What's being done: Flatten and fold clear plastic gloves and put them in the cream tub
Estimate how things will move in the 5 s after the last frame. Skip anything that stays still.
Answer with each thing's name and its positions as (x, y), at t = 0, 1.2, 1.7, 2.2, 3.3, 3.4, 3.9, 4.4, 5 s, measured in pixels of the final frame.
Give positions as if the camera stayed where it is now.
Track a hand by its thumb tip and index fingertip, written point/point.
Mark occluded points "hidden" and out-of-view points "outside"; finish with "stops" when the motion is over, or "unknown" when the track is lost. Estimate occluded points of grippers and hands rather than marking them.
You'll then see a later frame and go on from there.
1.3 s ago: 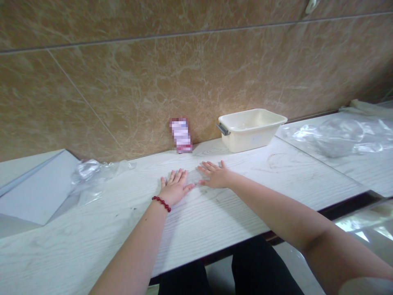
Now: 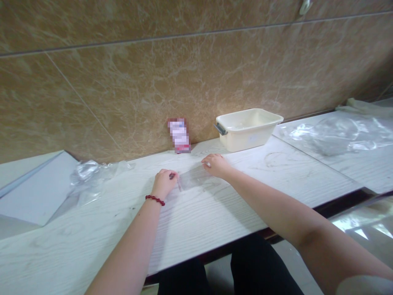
clear plastic glove: (192, 177) (193, 177) (193, 176) (195, 180) (195, 177) (195, 177) (196, 179) (198, 163) (247, 91)
left hand: (178, 175)/(177, 176) (179, 177)/(178, 178) (180, 173)/(179, 174) (185, 172)/(184, 169) (188, 173)/(182, 159) (186, 171)/(181, 160) (187, 171)/(182, 159) (187, 170)/(186, 162) (185, 168)/(186, 164)
right hand: (205, 165)/(202, 163) (205, 165)/(203, 163) (203, 165)/(200, 162) (197, 169)/(196, 169) (195, 167)/(196, 170) (195, 167)/(197, 170) (197, 167)/(199, 170) (202, 152)/(204, 155) (253, 84)/(252, 86)

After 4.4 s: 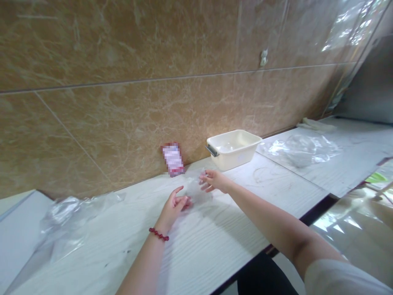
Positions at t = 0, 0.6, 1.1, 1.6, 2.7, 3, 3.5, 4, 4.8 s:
clear plastic glove: (196, 188) (232, 119) hidden hidden hidden hidden hidden hidden hidden
left hand: (187, 197)/(183, 187) (185, 195)/(184, 189) (185, 195)/(186, 191) (185, 196)/(186, 193) (184, 195)/(186, 194) (185, 196)/(186, 193) (151, 195)/(153, 191) (88, 224)/(58, 228) (42, 213)/(43, 221)
right hand: (199, 176)/(201, 179) (236, 114)/(235, 115) unknown

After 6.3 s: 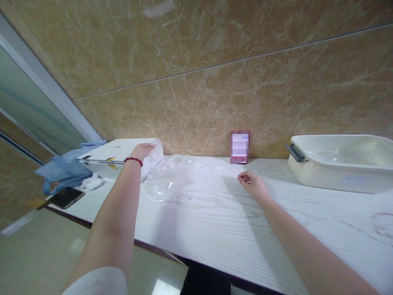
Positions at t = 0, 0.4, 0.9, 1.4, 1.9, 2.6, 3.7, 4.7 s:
clear plastic glove: (158, 168) (168, 170) (206, 187) (240, 214) (253, 233) (265, 244) (244, 158) (246, 207)
left hand: (157, 148)/(157, 149) (171, 141)/(169, 144) (225, 170)/(213, 172) (226, 176)/(224, 170) (236, 203)/(231, 178) (231, 238)/(234, 216) (225, 142)/(224, 140) (229, 231)/(230, 230)
right hand: (240, 178)/(239, 178) (240, 178)/(239, 178) (221, 186)/(231, 164) (266, 191)/(252, 191) (277, 201)/(277, 209) (319, 227)/(325, 243) (256, 140)/(254, 143) (270, 243)/(262, 236)

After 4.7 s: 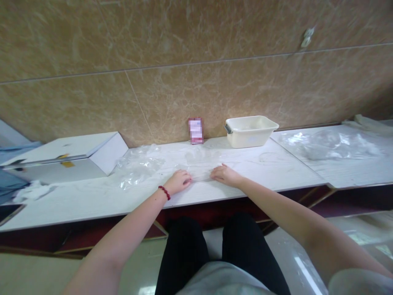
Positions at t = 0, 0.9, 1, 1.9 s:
left hand: (191, 181)/(193, 182) (220, 193)/(216, 181) (220, 193)/(217, 181) (203, 174)/(206, 163)
right hand: (213, 179)/(210, 178) (200, 170)/(194, 163) (200, 167)/(194, 160) (201, 177)/(200, 166)

